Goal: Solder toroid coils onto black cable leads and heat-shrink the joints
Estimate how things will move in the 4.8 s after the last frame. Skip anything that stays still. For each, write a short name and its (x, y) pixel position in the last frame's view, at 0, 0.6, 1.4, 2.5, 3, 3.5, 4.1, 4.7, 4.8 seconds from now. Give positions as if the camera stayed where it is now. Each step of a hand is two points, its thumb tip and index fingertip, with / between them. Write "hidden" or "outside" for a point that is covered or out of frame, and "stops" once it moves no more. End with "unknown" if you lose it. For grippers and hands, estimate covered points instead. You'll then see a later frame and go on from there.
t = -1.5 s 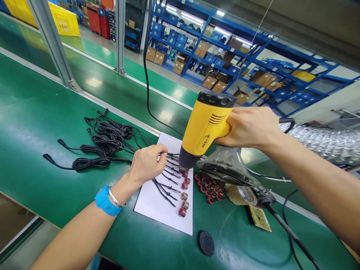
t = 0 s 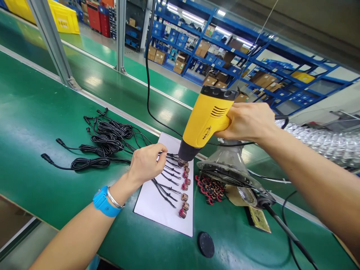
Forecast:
yellow heat gun: (207, 120) (207, 115) (202, 112) (199, 110) (202, 110) (201, 109) (217, 140) (227, 153) (232, 132)
left hand: (162, 153)/(166, 153) (162, 153)/(166, 152) (162, 153)/(165, 152) (161, 152)/(165, 152) (161, 152)/(165, 151) (160, 151)/(164, 150) (149, 143)/(152, 141) (147, 140)/(149, 139) (147, 140)/(149, 139)
right hand: (215, 129)/(228, 121) (214, 125)/(229, 117) (208, 122)/(222, 114) (209, 119)/(221, 110) (212, 118)/(224, 109) (211, 120)/(224, 110) (224, 150)/(241, 140) (232, 154)/(250, 146) (235, 145)/(255, 135)

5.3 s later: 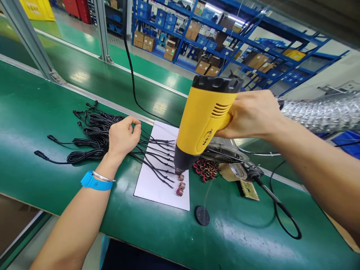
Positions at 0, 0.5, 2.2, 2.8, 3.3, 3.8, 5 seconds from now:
yellow heat gun: (204, 120) (204, 114) hidden outside stops
black cable bundle with toroid coils: (99, 133) (99, 133) (99, 133) (99, 133) (92, 144) (94, 131) (130, 92)
left hand: (138, 126)/(139, 125) (139, 125)/(140, 125) (79, 103)/(84, 106) (51, 101)/(49, 99) (77, 155)/(87, 155) (64, 144)/(81, 132) (137, 77)/(136, 78)
right hand: (211, 125)/(223, 114) (211, 119)/(221, 107) unknown

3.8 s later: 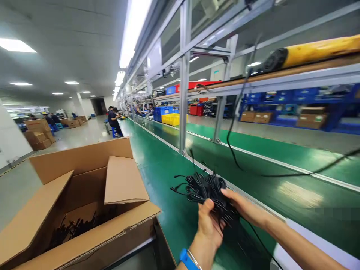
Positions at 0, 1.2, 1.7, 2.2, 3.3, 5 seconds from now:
black cable bundle with toroid coils: (208, 192) (318, 157) (237, 164) stops
large cardboard box: (84, 210) (84, 210) (84, 210) (84, 210) (94, 216) hidden
left hand: (207, 197)/(210, 193) (259, 157)/(257, 157) unknown
right hand: (216, 188)/(204, 190) (304, 178)/(306, 176) (269, 181)/(272, 177) (171, 185)/(169, 185) (119, 262)/(132, 219) outside/(130, 214)

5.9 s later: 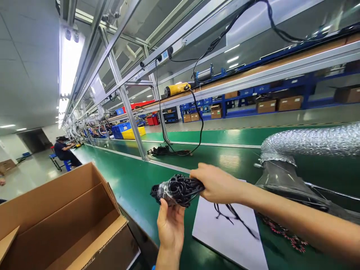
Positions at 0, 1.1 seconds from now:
black cable bundle with bare leads: (175, 191) (165, 192)
clear plastic wrap: (165, 191) (177, 195)
left hand: (163, 198)/(171, 194) (154, 183)/(155, 182)
right hand: (203, 187)/(199, 187) (182, 192)/(182, 195)

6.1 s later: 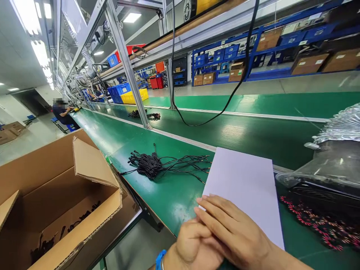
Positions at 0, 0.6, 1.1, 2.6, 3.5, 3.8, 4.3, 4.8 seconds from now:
black cable bundle with bare leads: (148, 164) (150, 165) (147, 166) hidden (165, 167) stops
single black cable lead: hidden hidden hidden hidden (319, 249) (319, 257) (321, 259) (325, 264)
left hand: (214, 229)/(228, 222) (160, 149)/(161, 146) (155, 159)/(155, 160) (316, 248)/(328, 231) (322, 249)/(309, 251) (320, 253)/(308, 269) (327, 263)/(314, 263) outside/(316, 267)
right hand: (211, 233)/(196, 214) (197, 140)/(197, 131) (167, 187)/(169, 187) (292, 239)/(285, 233) (337, 257)/(319, 255) (338, 265)/(322, 264) (340, 266)/(324, 265) outside

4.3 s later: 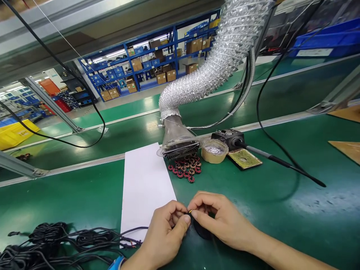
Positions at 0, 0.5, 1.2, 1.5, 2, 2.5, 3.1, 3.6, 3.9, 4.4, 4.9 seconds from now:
single black cable lead: (188, 213) (190, 215) (187, 214) (191, 214) (189, 224) (189, 225) (201, 239) (209, 262) stops
red and copper toroid coil: hidden hidden hidden hidden hidden hidden (192, 179) (205, 226) stops
left hand: (190, 215)/(190, 218) (193, 218)/(191, 220) (195, 216)/(190, 225) (193, 213)/(193, 221) (189, 220)/(187, 228) (188, 224)/(186, 231) (203, 243)/(207, 249) outside/(214, 264) (205, 250)/(207, 249) (210, 227)/(204, 238) (205, 238)/(208, 248)
right hand: (191, 212)/(190, 217) (194, 214)/(193, 221) (196, 217)/(197, 229) (195, 211)/(197, 222) (193, 217)/(195, 225) (193, 224)/(196, 231) (192, 182)/(196, 179) (210, 233)/(205, 231) (216, 233)/(206, 224) (216, 232)/(210, 235) (213, 222)/(207, 226)

